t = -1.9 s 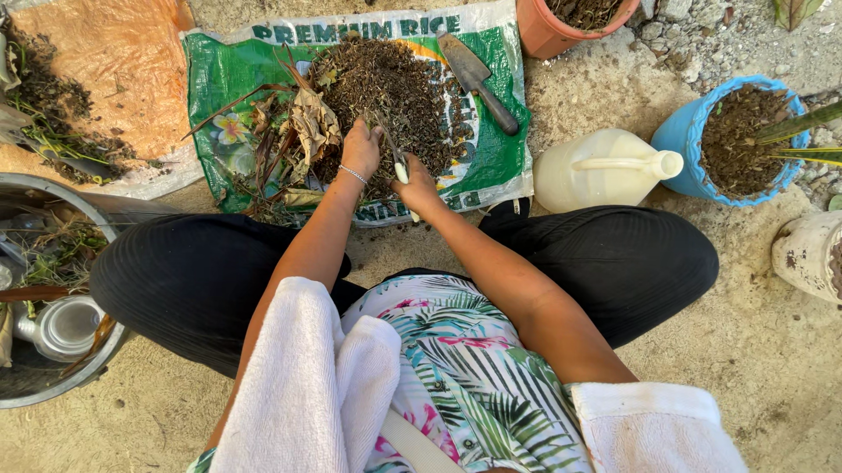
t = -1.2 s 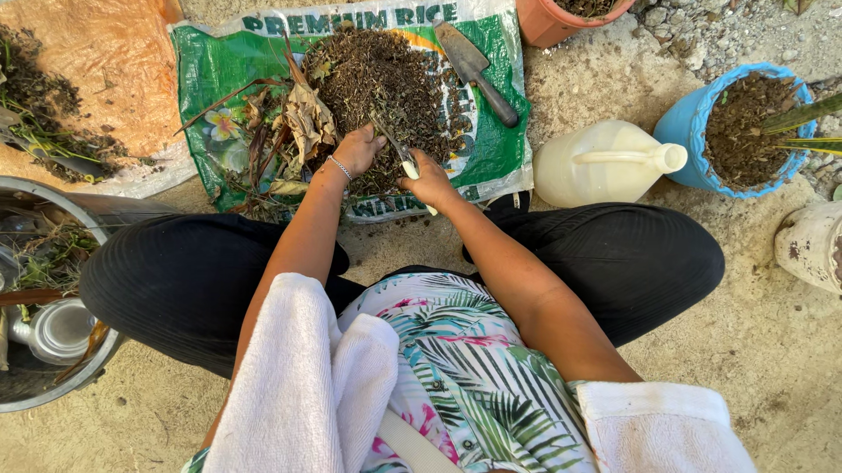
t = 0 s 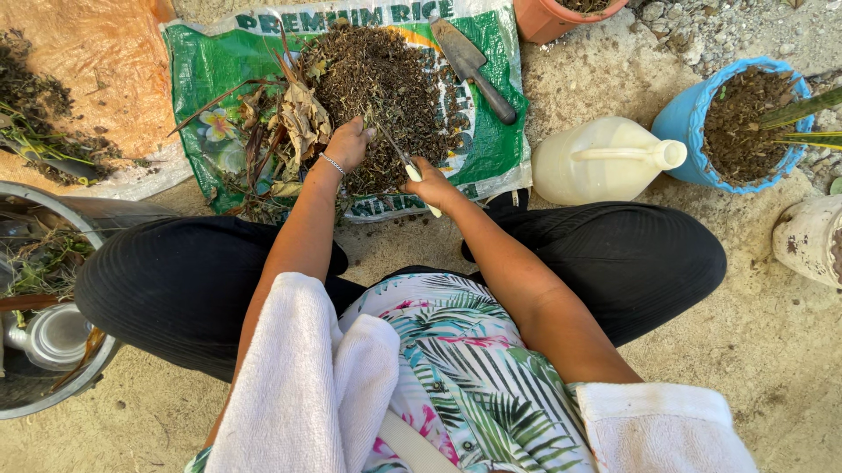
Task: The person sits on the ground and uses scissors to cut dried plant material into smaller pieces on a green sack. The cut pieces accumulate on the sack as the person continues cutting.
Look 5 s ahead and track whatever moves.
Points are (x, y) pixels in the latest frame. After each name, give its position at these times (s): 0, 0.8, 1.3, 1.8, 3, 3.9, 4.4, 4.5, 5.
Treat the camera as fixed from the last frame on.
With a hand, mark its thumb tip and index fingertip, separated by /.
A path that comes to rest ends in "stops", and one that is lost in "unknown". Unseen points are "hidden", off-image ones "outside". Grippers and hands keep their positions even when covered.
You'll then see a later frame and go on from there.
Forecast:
left hand: (374, 131)/(362, 134) (384, 133)/(371, 138) (388, 138)/(375, 143) (385, 137)/(373, 138) (389, 136)/(373, 139) (383, 138)/(367, 101) (390, 140)/(370, 126) (384, 137)/(372, 134) (377, 137)/(375, 138)

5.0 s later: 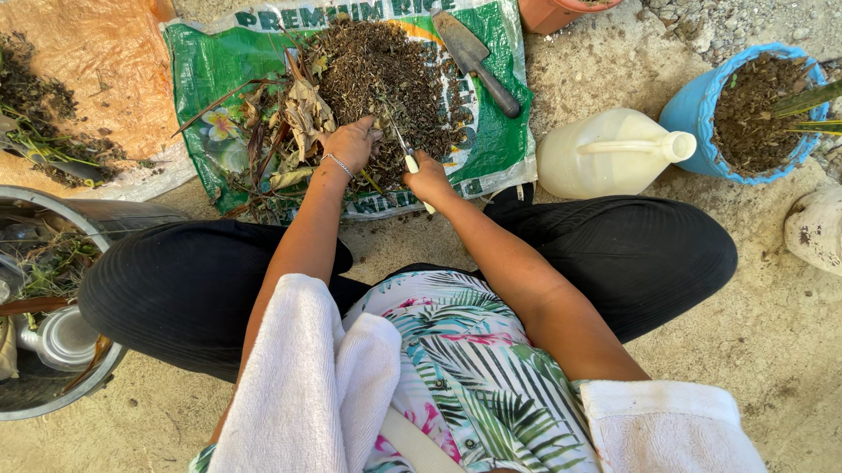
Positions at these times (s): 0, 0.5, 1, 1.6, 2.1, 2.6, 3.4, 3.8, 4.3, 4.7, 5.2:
right hand: (408, 177)/(415, 159) (398, 181)/(405, 158) (395, 187)/(406, 162) (391, 177)/(403, 155) (399, 184)/(401, 168) (407, 179)/(411, 167) (404, 187)/(408, 177) (393, 186)/(411, 156) (395, 189)/(402, 164) (390, 182)/(392, 165) (402, 187)/(405, 173)

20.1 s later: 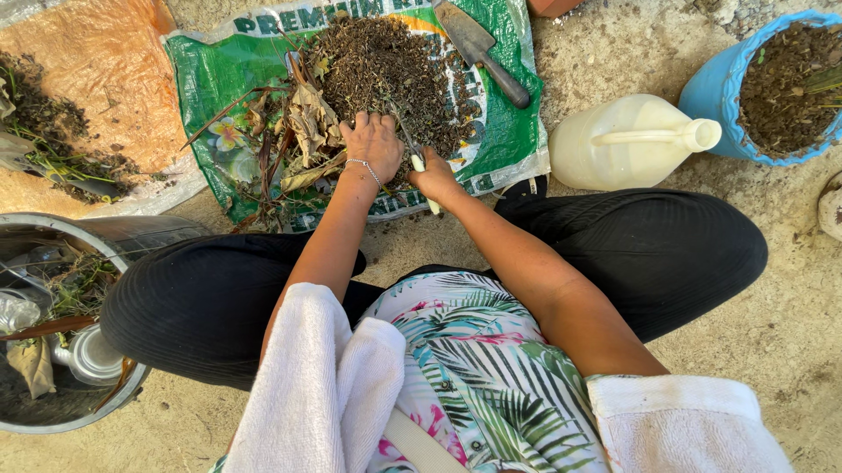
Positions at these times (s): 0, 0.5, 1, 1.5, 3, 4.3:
left hand: (396, 140)/(383, 128) (377, 123)/(375, 122) (392, 128)/(387, 129) stops

